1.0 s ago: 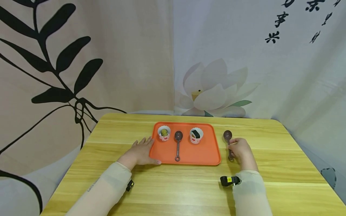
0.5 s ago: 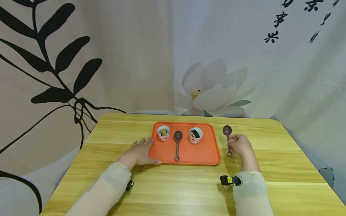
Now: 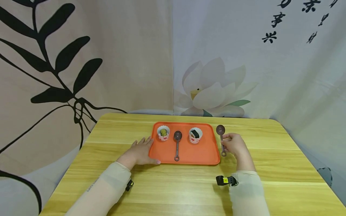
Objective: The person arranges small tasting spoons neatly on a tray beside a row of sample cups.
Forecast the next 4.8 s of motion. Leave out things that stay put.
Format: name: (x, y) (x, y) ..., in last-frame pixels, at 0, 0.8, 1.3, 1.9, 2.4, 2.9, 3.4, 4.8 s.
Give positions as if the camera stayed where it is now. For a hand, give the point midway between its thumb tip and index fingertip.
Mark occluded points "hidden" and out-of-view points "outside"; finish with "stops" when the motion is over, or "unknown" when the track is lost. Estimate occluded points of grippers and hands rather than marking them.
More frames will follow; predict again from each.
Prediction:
brown plastic spoon: (222, 139) (216, 142) (213, 143) (210, 144) stops
right hand: (218, 140) (212, 142) (209, 143) (207, 144) (205, 145) (204, 145) (205, 146) (210, 144)

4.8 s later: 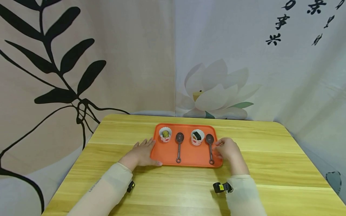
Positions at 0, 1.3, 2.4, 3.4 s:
right hand: (212, 147) (226, 147) (232, 148) unknown

